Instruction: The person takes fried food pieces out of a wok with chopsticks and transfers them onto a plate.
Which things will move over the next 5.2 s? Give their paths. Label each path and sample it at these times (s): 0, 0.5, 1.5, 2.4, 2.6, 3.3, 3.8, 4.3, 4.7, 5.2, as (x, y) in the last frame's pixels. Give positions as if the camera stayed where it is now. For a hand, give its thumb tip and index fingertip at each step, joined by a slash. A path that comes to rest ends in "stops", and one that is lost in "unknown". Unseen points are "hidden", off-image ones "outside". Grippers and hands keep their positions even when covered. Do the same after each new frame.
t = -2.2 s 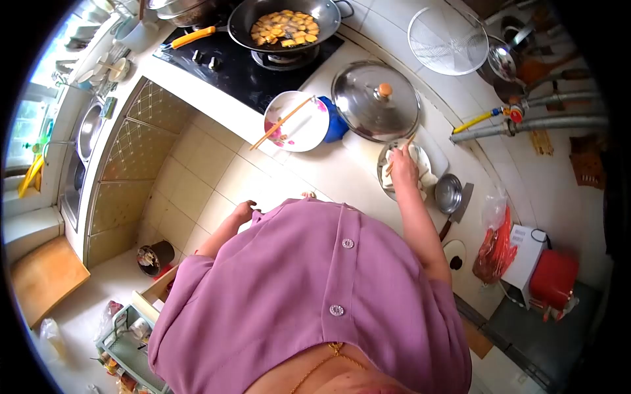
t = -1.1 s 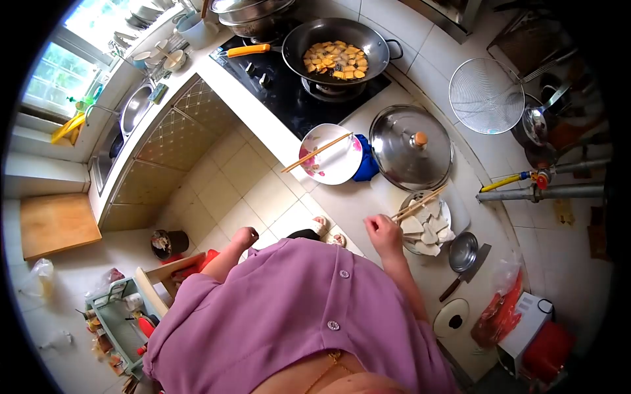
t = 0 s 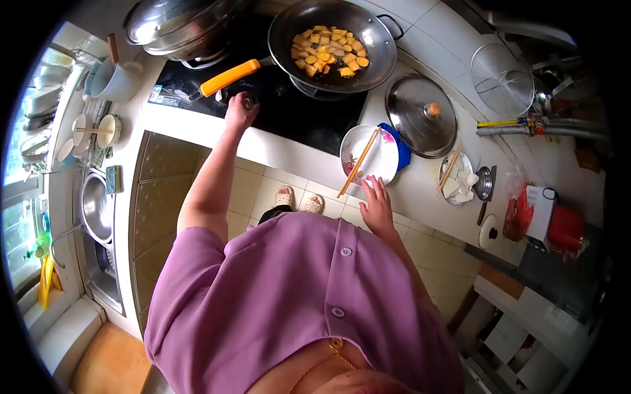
long wooden cooking chopsticks: (359, 162) (359, 162) (362, 168) (429, 183) (427, 179) (420, 166) (362, 104) (245, 90) (236, 89) (281, 64)
left hand: (257, 104)/(246, 93) (252, 105)/(249, 96) (276, 196)/(273, 181) (287, 206)/(283, 196) (314, 198)/(312, 188) (268, 199)/(263, 197) (192, 185)/(192, 169) (169, 179)/(170, 172) (167, 171)/(168, 169) (172, 175)/(173, 169)
right hand: (365, 203)/(365, 182) (351, 196)/(350, 172) (360, 187)/(358, 180) (441, 187)/(433, 184) (449, 193)/(443, 188) (455, 196)/(443, 188) (411, 139)/(390, 134) (279, 96)/(252, 102) (263, 97)/(238, 101) (314, 110)/(299, 86)

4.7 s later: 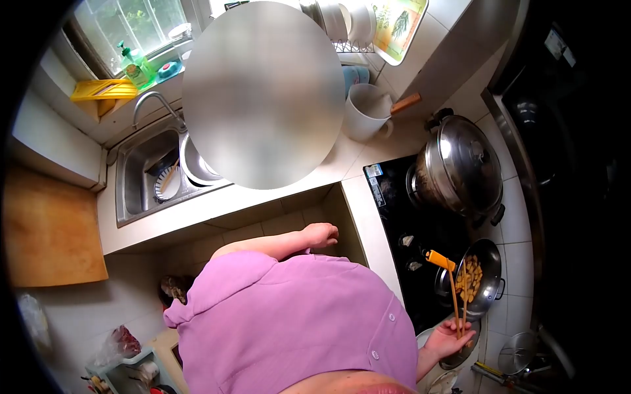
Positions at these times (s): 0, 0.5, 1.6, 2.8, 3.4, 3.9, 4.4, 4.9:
long wooden cooking chopsticks: (459, 299) (481, 311) (481, 329) (483, 327) (466, 349) (481, 338) (476, 314) (485, 312)
left hand: (335, 242)/(333, 238) (334, 247)/(335, 242) (369, 322)/(364, 314) (357, 299)/(359, 292) (381, 340)/(382, 331) (354, 337)/(351, 326) (351, 313)/(345, 303) (343, 301)/(340, 294)
right hand: (475, 332)/(469, 323) (478, 350)/(482, 337) (485, 327)/(485, 325) (481, 327)/(485, 324) (461, 351)/(464, 348) (484, 342)/(484, 338) (485, 313)/(481, 311) (493, 315)/(489, 312)

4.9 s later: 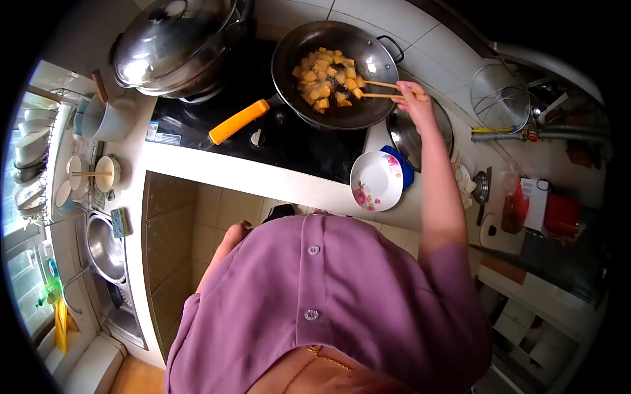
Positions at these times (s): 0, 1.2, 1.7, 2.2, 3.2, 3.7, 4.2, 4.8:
long wooden cooking chopsticks: (389, 91) (348, 87) (389, 96) (409, 114) (431, 89) (394, 116) (378, 154) (362, 125)
white plate with pink flowers: (377, 181) (377, 181) (377, 181) (375, 181) (349, 190) (308, 187) (301, 178) (292, 175)
golden fried food piece: hidden hidden hidden hidden (377, 68) (341, 118) (320, 168) (303, 173)
golden fried food piece: hidden hidden hidden hidden (371, 59) (337, 116) (315, 149) (290, 187)
left hand: (253, 228)/(249, 223) (268, 235)/(262, 230) (301, 219)/(299, 211) (358, 195)/(351, 186) (325, 206)/(316, 191) (292, 219)/(281, 198) (286, 211)/(276, 192) (278, 210)/(267, 189)
right hand: (402, 84)/(397, 83) (353, 79)/(350, 81) (418, 84)/(409, 93) (433, 104)/(424, 111) (466, 92)/(453, 97) (421, 103)/(411, 112) (405, 138)/(396, 145) (365, 126)/(365, 121)

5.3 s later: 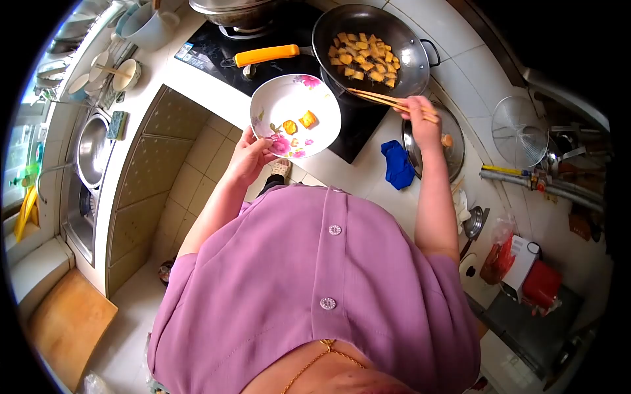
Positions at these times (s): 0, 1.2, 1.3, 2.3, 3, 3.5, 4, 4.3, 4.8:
long wooden cooking chopsticks: (392, 102) (393, 94) (399, 99) (416, 112) (400, 97) (405, 104) (403, 112) (388, 114) (377, 82)
white plate with pink flowers: (295, 115) (298, 114) (298, 115) (344, 142) (313, 128) (310, 123) (310, 121) (305, 117) (295, 109)
golden fried food piece: (309, 119) (309, 120) (310, 120) (350, 150) (324, 137) (323, 130) (324, 127) (320, 128) (312, 122)
golden fried food piece: (290, 127) (291, 126) (291, 127) (335, 148) (305, 139) (303, 134) (303, 132) (289, 136) (285, 123)
golden fried food piece: (351, 91) (293, 104) (294, 104) (345, 133) (313, 118) (310, 112) (310, 109) (304, 105) (296, 99)
golden fried food piece: hidden hidden hidden (375, 89) (300, 118) (297, 113) (296, 110) (290, 107) (283, 101)
golden fried food piece: hidden hidden hidden hidden hidden hidden (353, 85) (303, 119) (296, 113)
left hand: (270, 142)/(269, 123) (270, 143)/(269, 123) (270, 143)/(269, 123) (321, 152)/(323, 138) (285, 148)/(283, 128) (283, 142)/(282, 124) (284, 140)/(283, 122) (278, 139)/(277, 122) (269, 131)/(269, 114)
right hand: (411, 98)/(403, 101) (404, 92)/(400, 93) (410, 96)/(404, 98) (434, 113)/(424, 112) (401, 97)/(401, 94) (420, 104)/(415, 105) (427, 114)/(417, 114) (412, 117)/(400, 115) (386, 87)/(385, 85)

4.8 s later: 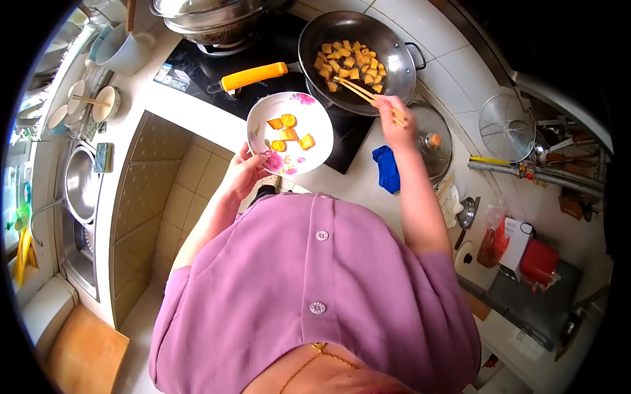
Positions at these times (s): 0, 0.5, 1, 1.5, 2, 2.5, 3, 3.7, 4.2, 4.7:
long wooden cooking chopsticks: (370, 98) (388, 112) (389, 118) (386, 101) (394, 121) (385, 116) (381, 101) (395, 121) (385, 94) (392, 104)
right hand: (379, 102)/(378, 100) (400, 112)/(395, 115) (414, 121)/(401, 117) (396, 105)/(395, 101) (409, 116)/(404, 117) (411, 115)/(399, 114) (394, 104)/(392, 103) (412, 121)/(404, 121) (389, 96)/(390, 92) (404, 105)/(401, 104)

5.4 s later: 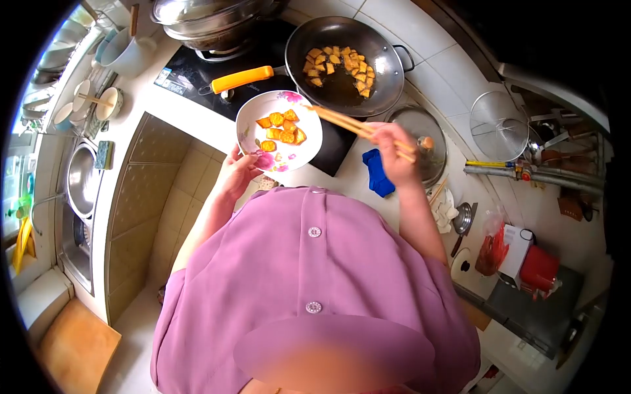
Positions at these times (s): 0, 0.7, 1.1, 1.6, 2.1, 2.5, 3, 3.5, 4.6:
long wooden cooking chopsticks: (363, 130) (381, 104) (385, 120) (365, 129) (373, 88) (365, 64) (385, 84) (357, 127) (352, 86)
right hand: (378, 131)/(374, 133) (385, 106)/(386, 103) (394, 114)/(390, 117) (386, 129)/(378, 128) (378, 86)/(378, 82) (364, 65)/(367, 65) (403, 79)/(394, 81) (375, 121)/(362, 124) (366, 75)/(358, 83)

